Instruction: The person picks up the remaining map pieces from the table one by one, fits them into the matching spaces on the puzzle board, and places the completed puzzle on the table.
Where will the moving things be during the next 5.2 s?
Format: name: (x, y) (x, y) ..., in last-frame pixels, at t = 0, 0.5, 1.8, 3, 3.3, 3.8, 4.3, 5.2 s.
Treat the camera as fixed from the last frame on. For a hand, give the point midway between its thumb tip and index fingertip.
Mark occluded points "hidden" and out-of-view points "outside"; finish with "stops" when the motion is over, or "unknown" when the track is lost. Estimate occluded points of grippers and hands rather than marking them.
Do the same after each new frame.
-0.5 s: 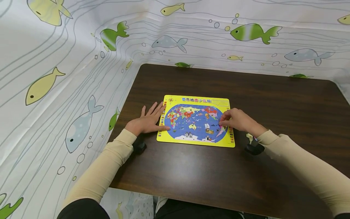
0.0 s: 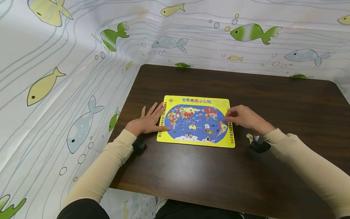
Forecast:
pink and purple map piece: (256, 138) (256, 138) (256, 137) (228, 125) (191, 122) (174, 125) stops
right hand: (223, 121) (255, 120) (259, 136) (228, 124) (190, 120) (172, 124) (171, 124) (167, 125)

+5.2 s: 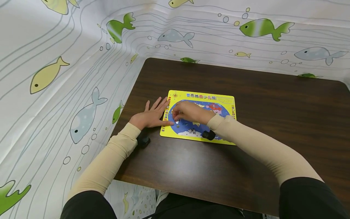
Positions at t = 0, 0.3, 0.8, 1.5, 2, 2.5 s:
right hand: (171, 120) (172, 122) (172, 122) (226, 115) (261, 132) (255, 131)

